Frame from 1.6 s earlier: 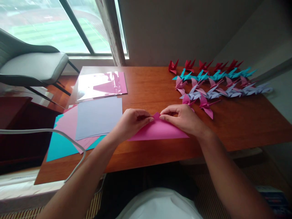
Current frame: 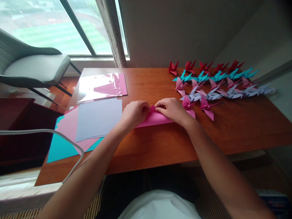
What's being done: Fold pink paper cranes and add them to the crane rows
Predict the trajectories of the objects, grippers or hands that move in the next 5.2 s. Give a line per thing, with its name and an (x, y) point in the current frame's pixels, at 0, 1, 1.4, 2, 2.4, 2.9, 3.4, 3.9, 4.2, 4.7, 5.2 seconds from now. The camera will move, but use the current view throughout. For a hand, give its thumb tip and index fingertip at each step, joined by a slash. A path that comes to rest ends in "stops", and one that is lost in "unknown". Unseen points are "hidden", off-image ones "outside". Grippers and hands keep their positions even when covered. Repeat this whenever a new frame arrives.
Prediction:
left hand: (145, 110)/(149, 112) (149, 112)/(153, 113) (151, 117)/(155, 113) (155, 124)/(157, 120) (155, 124)/(155, 115) (155, 124)/(154, 116) (136, 127)/(143, 116) (153, 142)/(155, 127) (159, 146)/(156, 127) (170, 150)/(160, 126) unknown
right hand: (157, 108)/(154, 109) (156, 109)/(154, 113) (157, 115)/(155, 113) (158, 123)/(155, 120) (180, 124)/(180, 126) (166, 135)/(159, 125) (164, 136)/(159, 125) (161, 138)/(155, 128) (164, 139)/(159, 127) (176, 136)/(179, 123) (179, 135)/(177, 124)

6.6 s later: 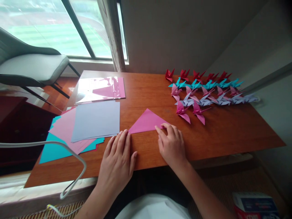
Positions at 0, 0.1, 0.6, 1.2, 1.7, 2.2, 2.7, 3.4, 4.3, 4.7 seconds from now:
bright pink square paper sheet: (148, 122) (149, 122) (149, 122) (149, 121) (152, 125) (151, 125) (145, 129) (147, 140) (150, 140) (149, 136)
left hand: (135, 152)/(130, 133) (135, 152)/(129, 133) (142, 152)/(145, 135) (148, 148)/(148, 132) (148, 147)/(149, 131) (134, 126)/(139, 121) (143, 131)/(138, 119) (137, 128)/(138, 118) (143, 155)/(152, 140) (143, 149)/(149, 142)
right hand: (161, 135)/(156, 126) (161, 135)/(156, 126) (161, 135)/(156, 126) (160, 134)/(161, 122) (165, 134)/(164, 123) (163, 144)/(157, 144) (160, 148)/(152, 139) (170, 136)/(156, 132) (160, 144)/(152, 141) (162, 144)/(155, 141)

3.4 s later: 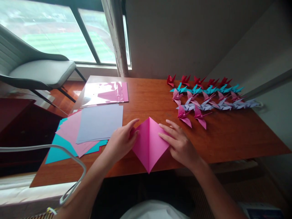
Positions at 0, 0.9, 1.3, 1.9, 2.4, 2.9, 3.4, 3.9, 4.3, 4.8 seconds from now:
bright pink square paper sheet: (150, 143) (152, 143) (151, 139) (153, 131) (150, 130) (146, 129) (154, 145) (156, 151) stops
left hand: (140, 131)/(141, 121) (146, 158)/(154, 143) (145, 152)/(151, 146) (147, 141)/(154, 127) (162, 150)/(154, 130) (163, 151)/(153, 132) (148, 137)/(148, 128) (154, 139)/(155, 142) stops
right hand: (172, 140)/(158, 135) (162, 148)/(155, 144) (164, 147)/(157, 144) (159, 128)/(158, 125) (153, 124)/(154, 119) (148, 121)/(151, 119) (153, 134)/(152, 136) (157, 136)/(156, 139) stops

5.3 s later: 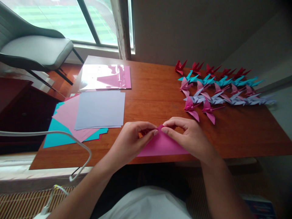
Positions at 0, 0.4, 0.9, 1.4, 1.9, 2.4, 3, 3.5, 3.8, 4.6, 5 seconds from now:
bright pink square paper sheet: (161, 145) (161, 144) (161, 144) (160, 135) (157, 121) (156, 120) (156, 121) (157, 118) (158, 118) (160, 120) (160, 121)
left hand: (158, 132)/(160, 135) (158, 131)/(160, 134) (158, 131)/(161, 133) (153, 123)/(156, 126) (150, 109)/(153, 113) (151, 109)/(151, 106) (154, 115)/(157, 113) (155, 127)/(158, 119) (157, 127)/(158, 122) (155, 127)/(157, 120) (156, 126)/(157, 118)
right hand: (162, 129)/(161, 131) (162, 128)/(162, 131) (162, 128)/(162, 131) (164, 122)/(163, 124) (161, 110)/(159, 112) (159, 111)/(159, 111) (158, 115)/(157, 114) (161, 123)/(159, 122) (161, 127)/(160, 126) (166, 144)/(160, 130) (173, 146)/(174, 130)

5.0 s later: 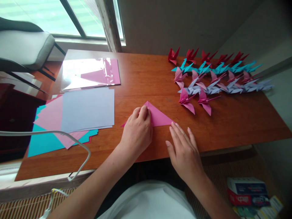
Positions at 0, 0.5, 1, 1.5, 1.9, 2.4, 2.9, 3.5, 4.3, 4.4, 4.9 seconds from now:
bright pink square paper sheet: (154, 117) (152, 116) (148, 117) (149, 117) (149, 116) (149, 116) (149, 117) (147, 118) (160, 124) (157, 128) (155, 129)
left hand: (150, 123)/(151, 115) (153, 125)/(152, 119) (127, 126)/(137, 114) (146, 144)/(148, 127) (158, 152)/(152, 127) (161, 153)/(152, 127) (142, 155)/(130, 129) (141, 153)/(133, 129) (145, 135)/(144, 120) (146, 134)/(147, 127) (141, 129)/(139, 132)
right hand: (169, 142)/(169, 126) (160, 138)/(153, 124) (159, 137)/(153, 124) (156, 139)/(150, 126) (162, 137)/(159, 125) (167, 137)/(167, 124) (167, 136)/(167, 125) (159, 118)/(156, 110) (172, 131)/(169, 128) (173, 130)/(171, 128) (173, 125)/(174, 123)

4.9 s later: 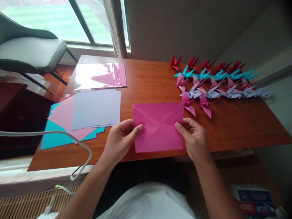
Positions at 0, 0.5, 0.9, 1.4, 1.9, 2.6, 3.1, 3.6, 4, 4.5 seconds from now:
bright pink square paper sheet: (158, 127) (156, 128) (156, 129) (160, 131) (156, 133) (155, 121) (154, 123) (155, 125) (155, 126) (158, 129)
left hand: (145, 127)/(143, 129) (144, 125)/(142, 128) (144, 126)/(142, 128) (134, 125)/(139, 116) (144, 142)/(150, 135) (144, 131)/(147, 129) (143, 124)/(137, 110) (143, 123)/(141, 118) (143, 121)/(143, 121) (146, 125)/(145, 124)
right hand: (175, 124)/(176, 123) (172, 127)/(170, 126) (172, 126)/(172, 127) (175, 126)/(171, 122) (174, 126)/(169, 116) (170, 126)/(168, 126) (167, 127)/(168, 125) (169, 121)/(168, 117) (167, 121)/(170, 112) (172, 118)/(171, 116)

